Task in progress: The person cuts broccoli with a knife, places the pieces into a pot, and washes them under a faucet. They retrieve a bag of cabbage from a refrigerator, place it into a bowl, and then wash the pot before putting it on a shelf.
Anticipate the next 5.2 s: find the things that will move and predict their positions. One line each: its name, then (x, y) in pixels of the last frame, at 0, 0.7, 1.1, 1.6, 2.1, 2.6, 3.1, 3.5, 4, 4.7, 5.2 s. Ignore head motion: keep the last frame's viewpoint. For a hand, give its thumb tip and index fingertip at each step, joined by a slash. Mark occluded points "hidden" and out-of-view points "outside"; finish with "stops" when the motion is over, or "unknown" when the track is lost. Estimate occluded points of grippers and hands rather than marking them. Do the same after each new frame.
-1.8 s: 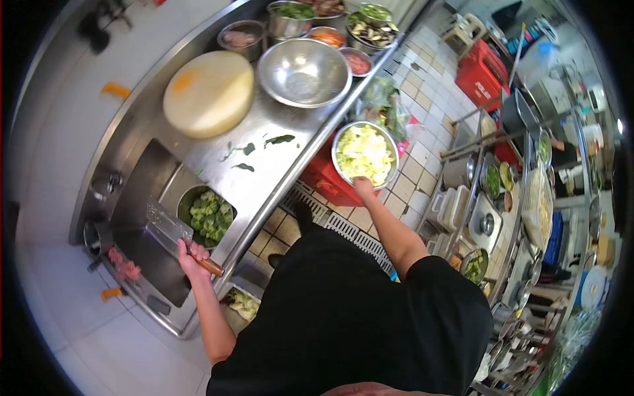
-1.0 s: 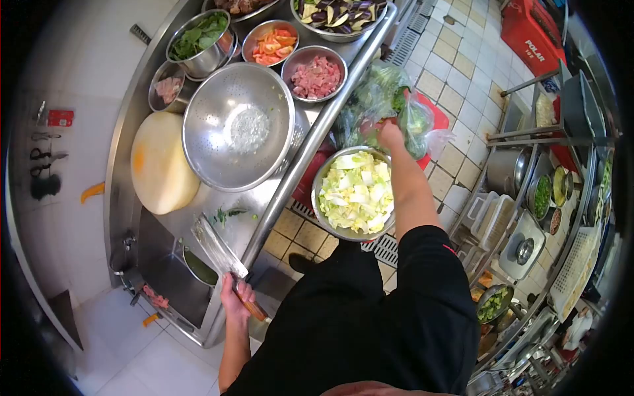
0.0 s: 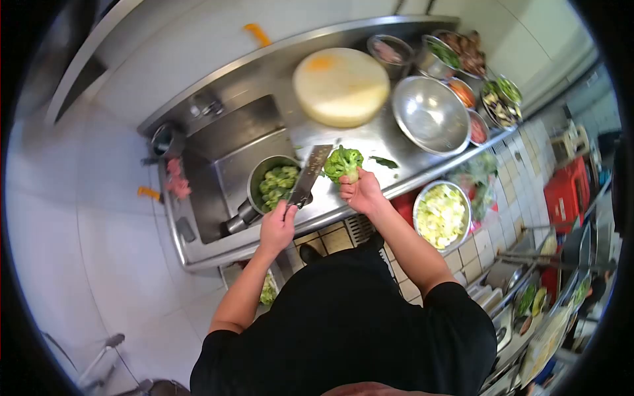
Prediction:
steel cleaver with wooden handle: (308, 177) (314, 162) (340, 165) (308, 167) (265, 181) (254, 176) (245, 188) (249, 189) (251, 191) (243, 177) (243, 179)
head of broccoli: (344, 164) (336, 161) (360, 163) (354, 142) (279, 153) (274, 162) (266, 164) (267, 170) (268, 167) (262, 160) (261, 177)
left hand: (295, 205)/(289, 208) (297, 185)/(293, 186) (322, 181)/(318, 182) (292, 188)/(289, 191) (260, 199)/(257, 201) (248, 202)/(246, 205) (238, 207)/(237, 209) (242, 215)/(242, 219) (244, 218)/(242, 221) (234, 206)/(233, 210) (237, 209)/(235, 211)
right hand: (355, 163)/(344, 167) (343, 166)/(340, 164) (364, 165)/(360, 164) (356, 144)/(363, 148) (289, 148)/(295, 152) (280, 159)/(285, 159) (271, 167)/(283, 160) (273, 173)/(281, 164) (276, 169)/(283, 156) (272, 166)/(271, 155) (279, 182)/(273, 176)

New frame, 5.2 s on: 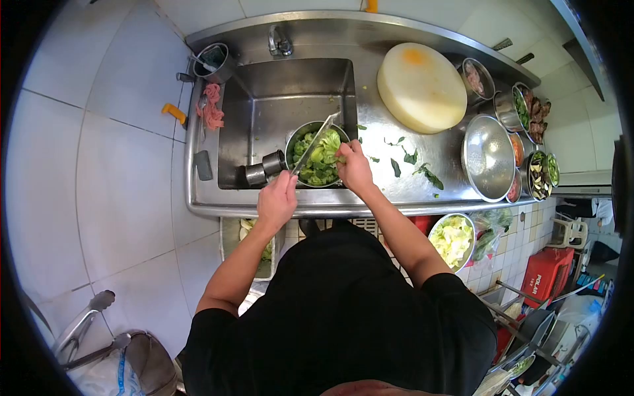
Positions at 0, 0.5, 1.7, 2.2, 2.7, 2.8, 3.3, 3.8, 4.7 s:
steel cleaver with wooden handle: (313, 147) (315, 146) (198, 148) (230, 217) (298, 163) (309, 160) (311, 162) (310, 161) (291, 156)
head of broccoli: (328, 148) (332, 145) (251, 219) hidden hidden hidden hidden hidden hidden
large broccoli chunk: hidden hidden hidden (325, 150) (325, 146) (330, 149) (327, 148) (338, 159) hidden
left hand: (295, 176)/(290, 177) (297, 175)/(293, 171) (202, 181)/(206, 184) (238, 237)/(242, 239) (289, 189)/(287, 194) (296, 187)/(293, 190) (293, 186)/(286, 187) (298, 184)/(294, 185) (284, 180)/(283, 180)
right hand: (343, 161)/(340, 152) (344, 161)/(340, 158) (280, 220)/(262, 209) (321, 153)/(334, 143) (331, 135)/(319, 134) (336, 129)/(319, 131) (343, 128)/(324, 133) (350, 145)/(333, 140) (344, 127)/(348, 129)

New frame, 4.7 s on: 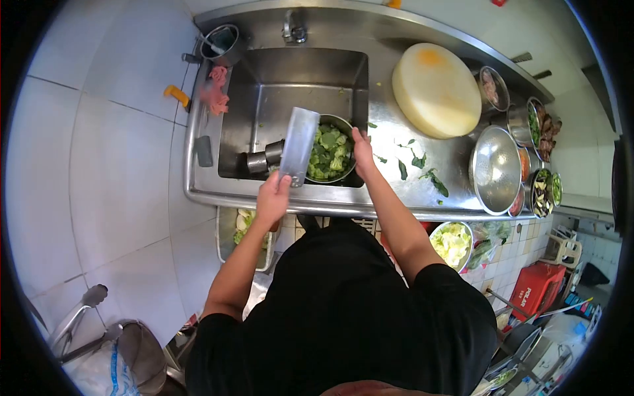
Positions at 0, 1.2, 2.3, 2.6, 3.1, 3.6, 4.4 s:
steel cleaver with wooden handle: (298, 150) (223, 207) (244, 226) (235, 200) (346, 133) (449, 196) (448, 190)
left hand: (288, 175)/(287, 175) (228, 224)/(231, 223) (253, 242)/(253, 238) (241, 221)/(242, 221) (336, 150)/(331, 153) (440, 209)/(433, 212) (442, 206)/(436, 208)
right hand: (355, 125)/(358, 126) (301, 149)/(302, 145) (341, 105)/(343, 106) (328, 107)/(332, 96) (437, 252)/(440, 252) (478, 247)/(478, 245) (489, 228)/(485, 227)

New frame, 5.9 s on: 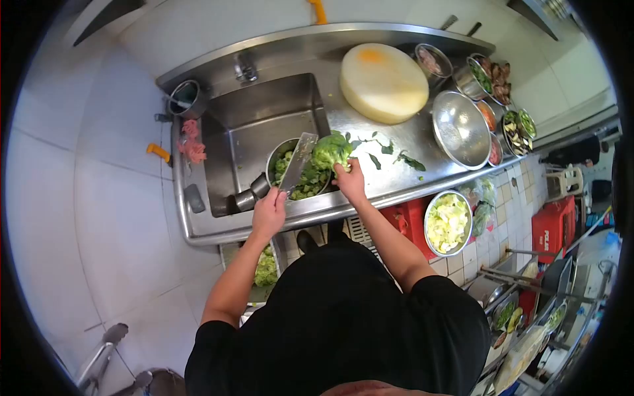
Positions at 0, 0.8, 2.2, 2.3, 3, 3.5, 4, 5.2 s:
steel cleaver with wooden handle: (297, 164) (367, 162) (371, 166) (372, 163) (330, 162) (316, 160) (301, 171) (287, 179)
head of broccoli: (333, 151) (389, 160) (386, 161) (386, 161) (400, 159) (344, 148) (325, 155) (314, 159)
left hand: (285, 191)/(280, 195) (348, 178)/(341, 181) (349, 179)/(343, 179) (351, 179)/(344, 180) (318, 181)/(315, 185) (301, 185)/(297, 187) (291, 189)/(287, 191) (276, 200)/(272, 203)
right hand: (337, 162)/(342, 163) (392, 166)/(402, 159) (389, 181)/(383, 170) (388, 179)/(382, 169) (402, 166)/(393, 167) (350, 152)/(343, 159) (329, 153)/(326, 162) (319, 157)/(324, 167)

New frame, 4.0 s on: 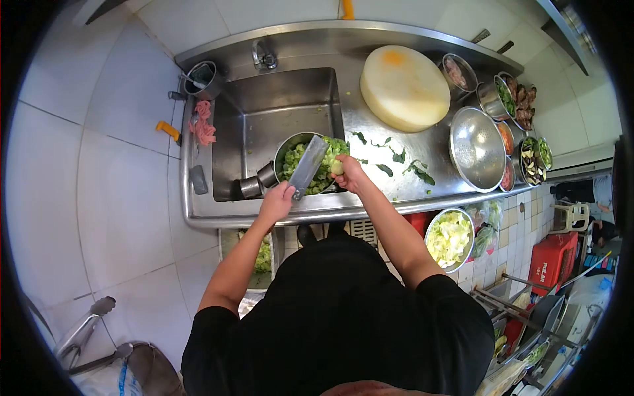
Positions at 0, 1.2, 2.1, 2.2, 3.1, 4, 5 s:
steel cleaver with wooden handle: (307, 168) (291, 175) (289, 149) (294, 162) (288, 160) (296, 159) (298, 157)
head of broccoli: (334, 155) (322, 158) (318, 151) (317, 151) (324, 142) (316, 148) (314, 155)
left hand: (294, 185)/(290, 187) (277, 194)/(274, 197) (273, 180)/(269, 183) (279, 184)/(275, 185) (276, 185)/(272, 189) (279, 185)/(275, 185) (285, 180)/(282, 182)
right hand: (338, 154)/(334, 163) (327, 157)/(331, 168) (327, 154)/(339, 153) (325, 154)/(336, 154) (330, 151)/(338, 140) (327, 161)/(324, 157) (325, 168)/(319, 166)

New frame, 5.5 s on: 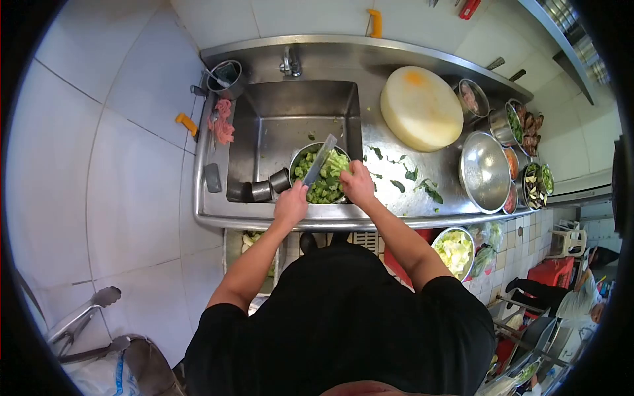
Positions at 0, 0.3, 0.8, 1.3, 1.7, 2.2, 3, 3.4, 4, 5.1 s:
steel cleaver with wooden handle: (318, 162) (321, 158) (229, 141) (233, 210) (273, 190) (338, 176) (314, 178) (249, 181) (239, 208) (305, 193)
head of broccoli: (337, 165) (336, 167) (293, 202) hidden hidden hidden hidden hidden hidden hidden
broccoli floret: hidden hidden hidden (316, 167) (327, 159) (359, 172) (341, 178) hidden hidden hidden
left hand: (305, 184)/(300, 187) (306, 183)/(302, 184) (233, 174)/(237, 177) (241, 229)/(243, 231) (273, 216)/(274, 219) (321, 198)/(315, 199) (305, 191)/(308, 194) (246, 195)/(250, 201) (241, 219)/(249, 219) (297, 202)/(296, 207)
right hand: (345, 176)/(345, 175) (344, 178)/(345, 177) (306, 213)/(308, 207) (305, 173)/(319, 163) (325, 156)/(326, 154) (374, 152)/(357, 153) (343, 164)/(346, 152) (326, 146)/(329, 142) (301, 133)/(296, 125) (422, 217)/(421, 217)

